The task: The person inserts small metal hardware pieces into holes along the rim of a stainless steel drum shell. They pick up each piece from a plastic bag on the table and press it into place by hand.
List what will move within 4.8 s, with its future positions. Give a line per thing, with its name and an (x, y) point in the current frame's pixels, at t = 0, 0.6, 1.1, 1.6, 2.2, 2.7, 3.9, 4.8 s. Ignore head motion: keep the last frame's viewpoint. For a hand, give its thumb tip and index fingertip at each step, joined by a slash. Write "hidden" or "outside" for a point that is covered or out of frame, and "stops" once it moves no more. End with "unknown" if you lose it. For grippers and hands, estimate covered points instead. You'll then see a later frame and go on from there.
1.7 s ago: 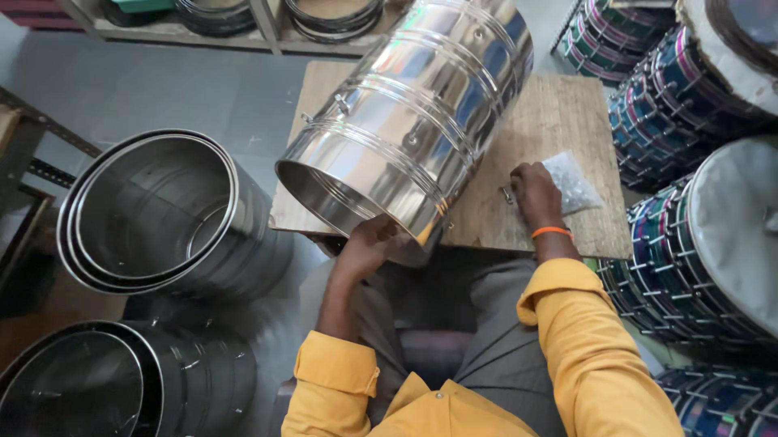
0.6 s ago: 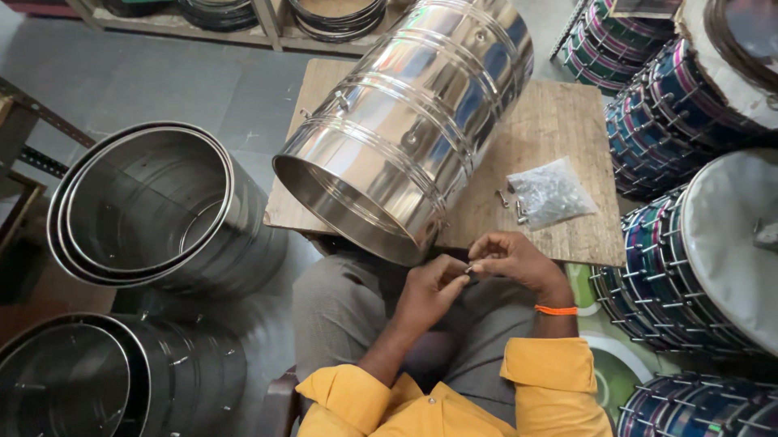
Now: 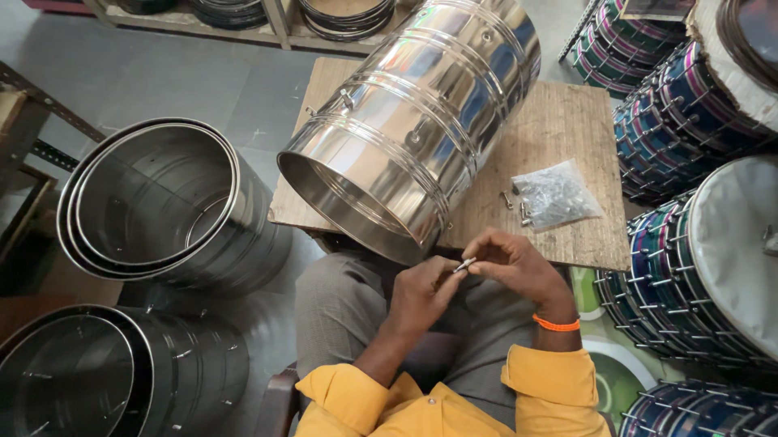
stainless steel drum shell: (411, 119) (411, 119) (411, 119) (411, 119) (400, 134) (383, 135) (397, 129) (396, 130)
small metal eye bolt: (464, 265) (457, 270) (456, 272) (452, 258) (473, 189) (459, 183) (462, 193) (458, 194)
left hand: (462, 274)/(455, 265) (460, 274)/(454, 265) (455, 276)/(451, 274) (447, 271)/(448, 273) (379, 193)/(376, 178) (404, 173)/(430, 165) (412, 179)/(441, 181) (403, 177)/(435, 173)
right hand: (474, 268)/(468, 257) (467, 265)/(461, 262) (461, 268)/(454, 268) (464, 259)/(457, 253) (485, 195)/(486, 184) (469, 188)/(472, 178) (468, 202)/(470, 188) (462, 198)/(465, 186)

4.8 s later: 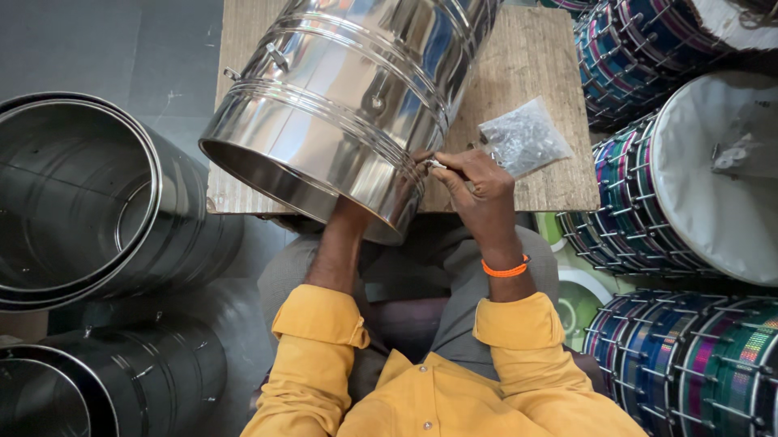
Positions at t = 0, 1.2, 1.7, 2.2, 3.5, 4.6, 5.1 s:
left hand: (367, 147)/(400, 137) (397, 168)/(407, 150) (400, 171)/(406, 151) (400, 168)/(401, 150) (398, 172)/(401, 157) (396, 161)/(409, 146) (413, 168)/(413, 147)
right hand: (438, 168)/(441, 154) (437, 167)/(442, 177) (434, 170)/(440, 178) (432, 169)/(438, 175) (430, 169)/(436, 174) (430, 168)/(437, 175) (432, 164)/(439, 185)

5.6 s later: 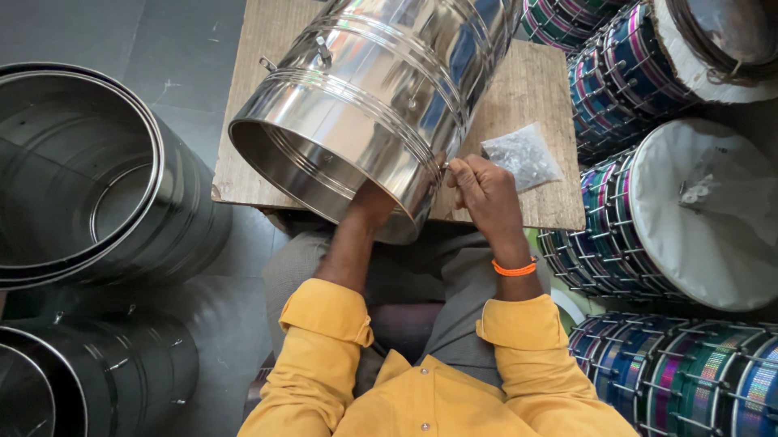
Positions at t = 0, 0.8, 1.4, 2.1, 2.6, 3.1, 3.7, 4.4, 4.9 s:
left hand: (416, 168)/(419, 151) (424, 167)/(439, 159) (418, 163)/(430, 150) (414, 161)/(426, 147) (423, 165)/(434, 152) (421, 162)/(431, 152) (419, 157)/(432, 151) (411, 147)/(433, 142) (420, 152)/(435, 144)
right hand: (454, 162)/(455, 185) (454, 168)/(456, 161) (454, 163)/(461, 172) (453, 162)/(463, 176) (454, 160)/(463, 174) (451, 171)/(460, 160) (458, 168)/(464, 162) (459, 170)/(466, 156) (462, 157)/(460, 174)

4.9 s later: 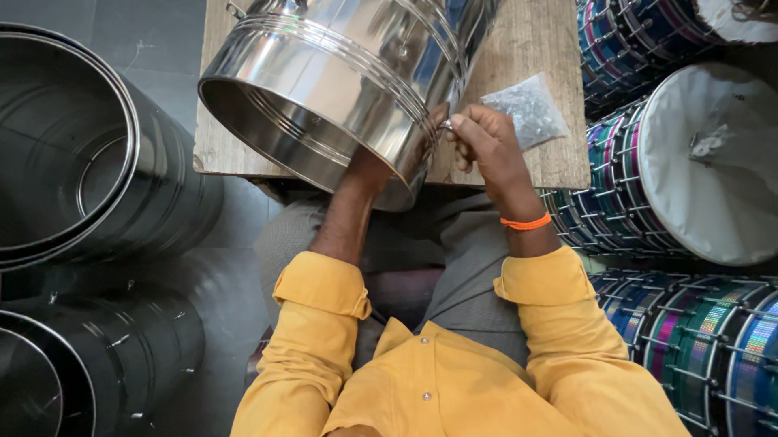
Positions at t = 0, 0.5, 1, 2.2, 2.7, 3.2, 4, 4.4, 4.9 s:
stainless steel drum shell: (353, 67) (350, 69) (352, 69) (379, 52) (358, 41) (407, 54) (385, 65) (373, 66) (374, 67)
clear plastic bag of hardware: (528, 112) (528, 112) (528, 112) (528, 112) (528, 112) (528, 112) (535, 94) (518, 99) (527, 93)
small metal eye bolt: (445, 124) (448, 124) (448, 122) (453, 36) stops
left hand: (412, 117)/(429, 107) (408, 115)/(430, 109) (426, 133)/(436, 112) (342, 96)/(358, 69) (432, 116)/(428, 131) (461, 167)/(441, 140) (399, 161)/(395, 147) (396, 159)/(389, 140) (393, 157)/(384, 141)
right hand: (456, 119)/(455, 138) (447, 129)/(456, 116) (447, 128)/(458, 116) (423, 182)/(443, 128) (400, 167)/(398, 144) (504, 135)/(498, 129) (498, 114)/(511, 96) (530, 104)/(537, 100) (513, 137)/(510, 117)

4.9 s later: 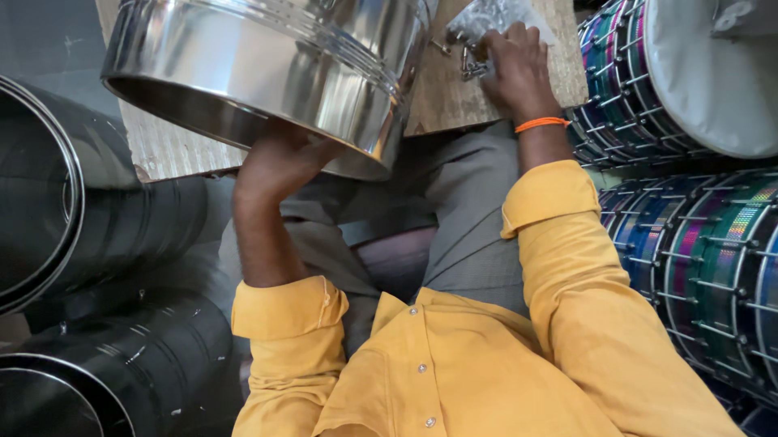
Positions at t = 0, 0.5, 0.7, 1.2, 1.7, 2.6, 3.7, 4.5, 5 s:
stainless steel drum shell: (274, 51) (276, 53) (277, 51) (293, 39) (353, 21) (353, 21) (353, 21) (280, 28) (267, 29)
clear plastic bag of hardware: (492, 19) (497, 38) stops
small metal eye bolt: hidden hidden hidden (510, 26) (434, 130) (409, 145) (442, 72) (405, 73) (397, 74)
left hand: (339, 144)/(330, 125) (337, 136)/(327, 122) (333, 133)/(322, 116) (289, 112)/(285, 110) (406, 181)/(381, 138) (393, 159)/(388, 145) (323, 167)/(323, 157) (296, 66)/(358, 69) (308, 71)/(363, 70)
right hand: (489, 77)/(480, 54) (461, 74)/(458, 59) (461, 78)/(458, 65) (514, 30)/(517, 19) (448, 128)/(450, 112) (412, 152)/(411, 136) (454, 81)/(451, 65) (421, 77)/(427, 62) (407, 79)/(410, 65)

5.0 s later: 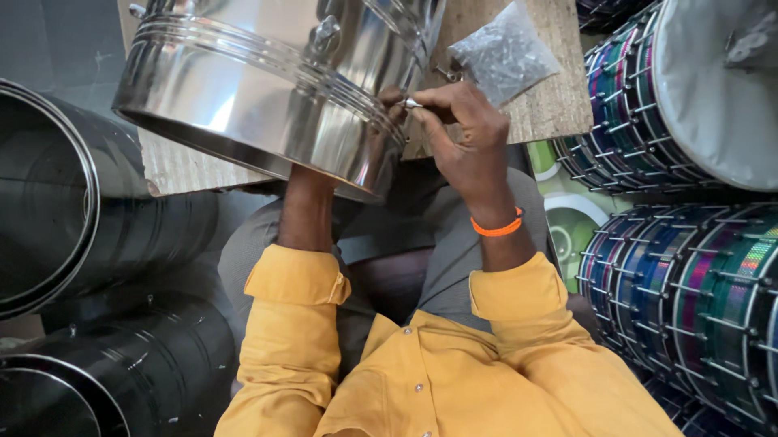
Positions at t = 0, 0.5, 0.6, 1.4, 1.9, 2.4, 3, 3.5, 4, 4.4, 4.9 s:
stainless steel drum shell: (286, 61) (299, 56) (294, 63) (320, 28) (328, 23) (324, 25) (315, 53) (304, 60) stops
small metal eye bolt: (410, 103) (417, 110) (414, 109) (407, 129) (408, 128) (407, 129) (416, 126) stops
left hand: (321, 92)/(375, 91) (327, 97)/(368, 92) (337, 105)/(369, 95) (393, 126)/(379, 89) (409, 121)/(395, 81) (411, 127)/(394, 81) (388, 141)/(371, 98) (393, 140)/(377, 96) (395, 141)/(380, 98) stops
right hand: (419, 108)/(422, 96) (427, 114)/(425, 100) (428, 115)/(424, 98) (418, 131)/(414, 117) (418, 130)/(417, 119) (415, 131)/(412, 119) (423, 133)/(421, 115) stops

